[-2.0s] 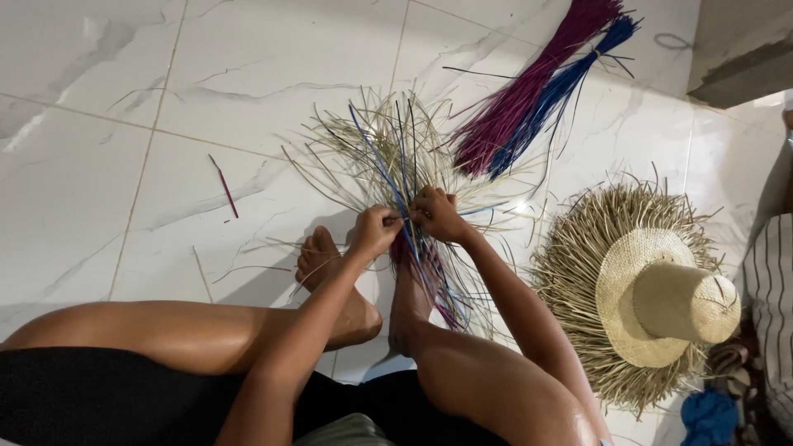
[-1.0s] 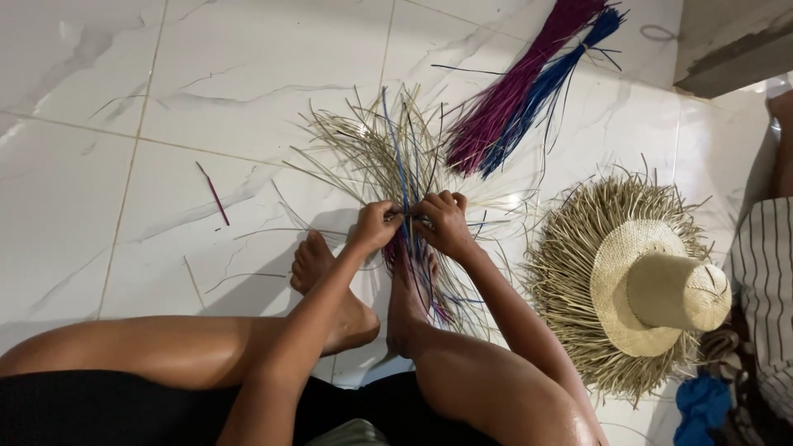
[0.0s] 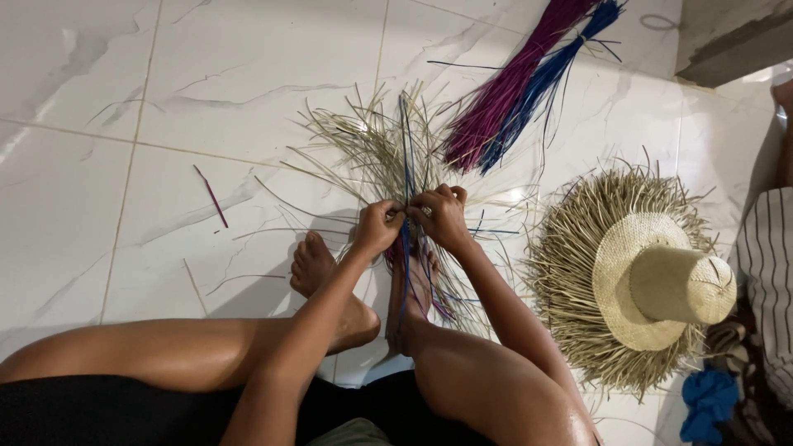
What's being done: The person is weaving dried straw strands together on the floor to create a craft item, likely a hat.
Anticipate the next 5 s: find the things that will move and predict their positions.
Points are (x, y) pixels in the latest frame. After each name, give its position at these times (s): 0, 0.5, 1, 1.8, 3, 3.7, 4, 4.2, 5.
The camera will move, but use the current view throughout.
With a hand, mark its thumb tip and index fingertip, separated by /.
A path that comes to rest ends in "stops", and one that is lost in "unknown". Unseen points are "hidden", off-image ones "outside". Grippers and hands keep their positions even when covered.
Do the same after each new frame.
partly woven straw piece with blue and magenta strands: (406, 204) (408, 204) (411, 205) (414, 209) (422, 211) (429, 213) (436, 215) (443, 216) (450, 221)
left hand: (402, 215)/(406, 211) (405, 215)/(404, 211) (406, 214)/(406, 212) (408, 215)/(405, 215) (413, 217)/(407, 217) (396, 225)/(392, 220) (397, 225)/(395, 221) (397, 227)/(396, 223) (424, 223)/(415, 234)
right hand: (408, 210)/(412, 206) (414, 210)/(412, 208) (410, 199)/(417, 196) (416, 234)/(420, 230) (413, 235)/(418, 233) (408, 224)/(418, 198) (404, 225)/(424, 217) (408, 227)/(427, 223) (421, 189)/(432, 179)

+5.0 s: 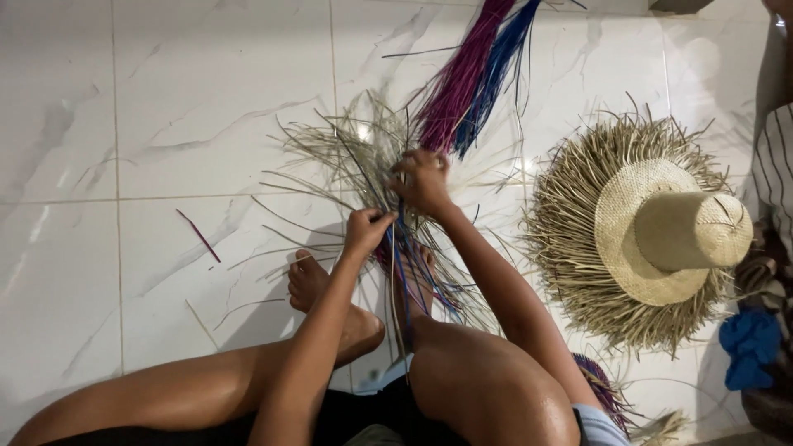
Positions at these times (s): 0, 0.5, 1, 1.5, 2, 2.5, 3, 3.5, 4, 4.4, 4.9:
single blue straw strand: (517, 102) (508, 112) (543, 87) (561, 117) (414, 179) (428, 181) (411, 166) (214, 115) (423, 172) (418, 185) (335, 114)
left hand: (395, 215)/(389, 228) (365, 204)/(354, 202) (393, 198)/(392, 195) (415, 200)/(417, 193) (385, 207)/(390, 205) (371, 209)/(369, 211) (342, 194)/(346, 193) (104, 204)/(78, 200) (401, 181)/(412, 176) (398, 208)/(400, 205) (305, 184)/(304, 172)
right hand: (384, 183)/(393, 170) (505, 164)/(514, 172) (549, 115)/(549, 113) (579, 117)/(579, 110) (400, 188)/(409, 184) (379, 197)/(385, 200) (462, 150)/(461, 150) (552, 156)/(544, 166) (423, 168)/(420, 160) (431, 168)/(427, 167) (497, 149)/(486, 145)

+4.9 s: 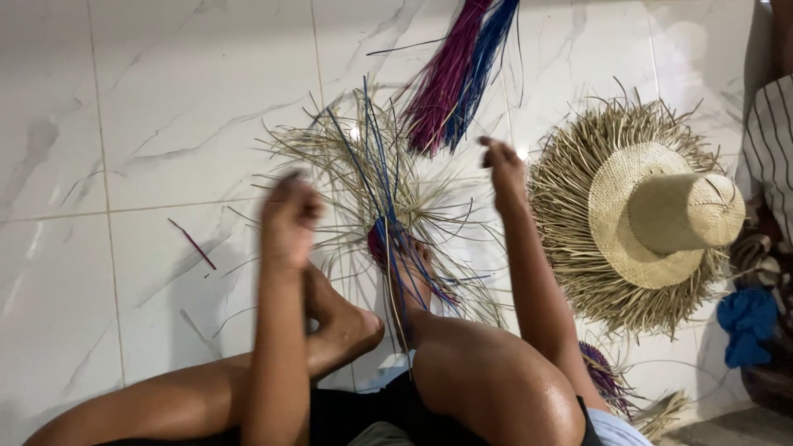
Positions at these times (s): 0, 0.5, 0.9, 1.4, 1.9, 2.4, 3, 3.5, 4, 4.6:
single blue straw strand: (325, 114) (407, 175) (408, 174) (403, 208) (357, 196) (339, 219) (332, 229) (330, 230) (329, 229) hidden
left hand: (299, 185)/(297, 173) (400, 208)/(399, 202) (395, 209)/(396, 204) (399, 213)/(402, 215) (315, 209)/(318, 211) (377, 213)/(375, 206) (380, 215)/(375, 216) (380, 218)/(377, 221) stops
right hand: (493, 144)/(482, 140) (402, 188)/(401, 186) (403, 179)/(399, 186) (407, 182)/(407, 187) (480, 179)/(477, 186) (388, 214)/(394, 213) (387, 224)/(397, 227) (391, 227)/(389, 227) (398, 217)/(401, 212) (388, 255)/(389, 253)

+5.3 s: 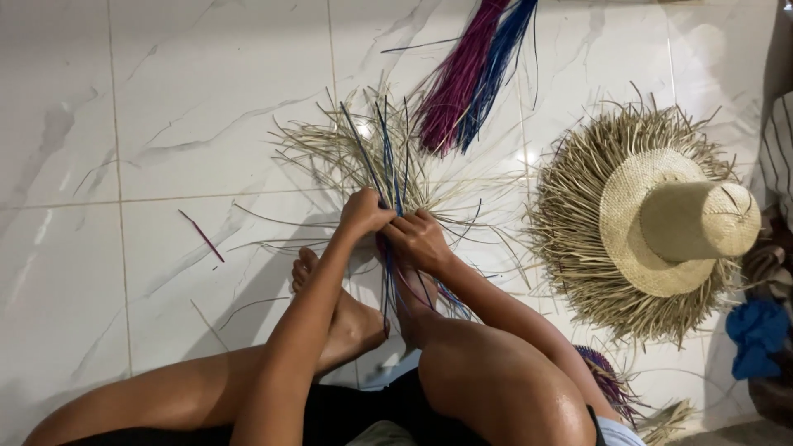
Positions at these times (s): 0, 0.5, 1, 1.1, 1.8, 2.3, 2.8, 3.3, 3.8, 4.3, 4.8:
left hand: (394, 214)/(382, 219) (391, 210)/(386, 217) (393, 210)/(387, 212) (394, 210)/(388, 211) (393, 209)/(387, 210) (391, 190)/(397, 182) (393, 195)/(390, 197) (365, 217)/(371, 220) (372, 211)/(369, 212) (377, 211)/(376, 208) (376, 211)/(379, 206)
right hand: (387, 230)/(387, 228) (411, 220)/(414, 224) (402, 251)/(394, 235) (404, 250)/(398, 238) (403, 215)/(406, 215) (400, 212)/(404, 212) (400, 213)/(403, 213) (396, 210)/(401, 207) (386, 210)/(389, 205) (386, 210)/(392, 206) (389, 222)/(390, 208)

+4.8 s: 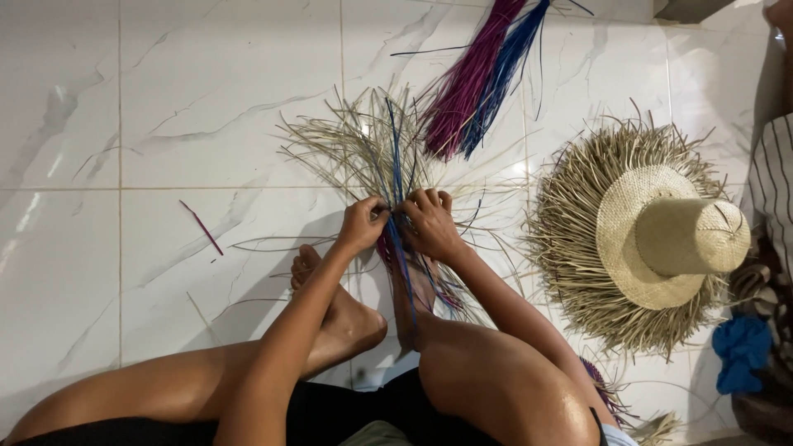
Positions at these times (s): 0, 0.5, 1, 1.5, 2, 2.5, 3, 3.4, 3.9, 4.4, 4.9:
right hand: (399, 225)/(401, 211) (389, 211)/(395, 206) (394, 213)/(395, 215) (392, 202)/(398, 191) (396, 209)/(399, 208) (403, 214)/(407, 214) (405, 221)/(413, 221) (409, 206)/(403, 204) (413, 223)/(412, 221) (406, 254)/(406, 250) (393, 217)/(389, 204)

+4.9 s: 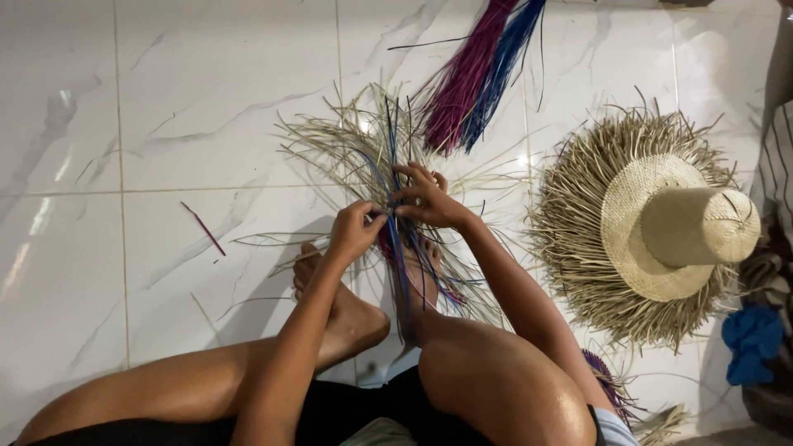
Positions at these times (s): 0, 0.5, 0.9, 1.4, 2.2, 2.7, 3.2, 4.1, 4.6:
left hand: (384, 221)/(380, 217) (381, 218)/(378, 217) (379, 220)/(378, 219) (397, 211)/(393, 211) (400, 213)/(394, 213) (400, 215)/(392, 216) (400, 210)/(391, 214) (381, 225)/(379, 222) (384, 220)/(380, 224)
right hand: (393, 214)/(389, 201) (388, 215)/(397, 212) (389, 213)/(396, 214) (410, 222)/(412, 220) (401, 230)/(401, 235) (403, 249)/(404, 255) (461, 319)/(469, 323) (385, 225)/(394, 213) (390, 225)/(399, 212)

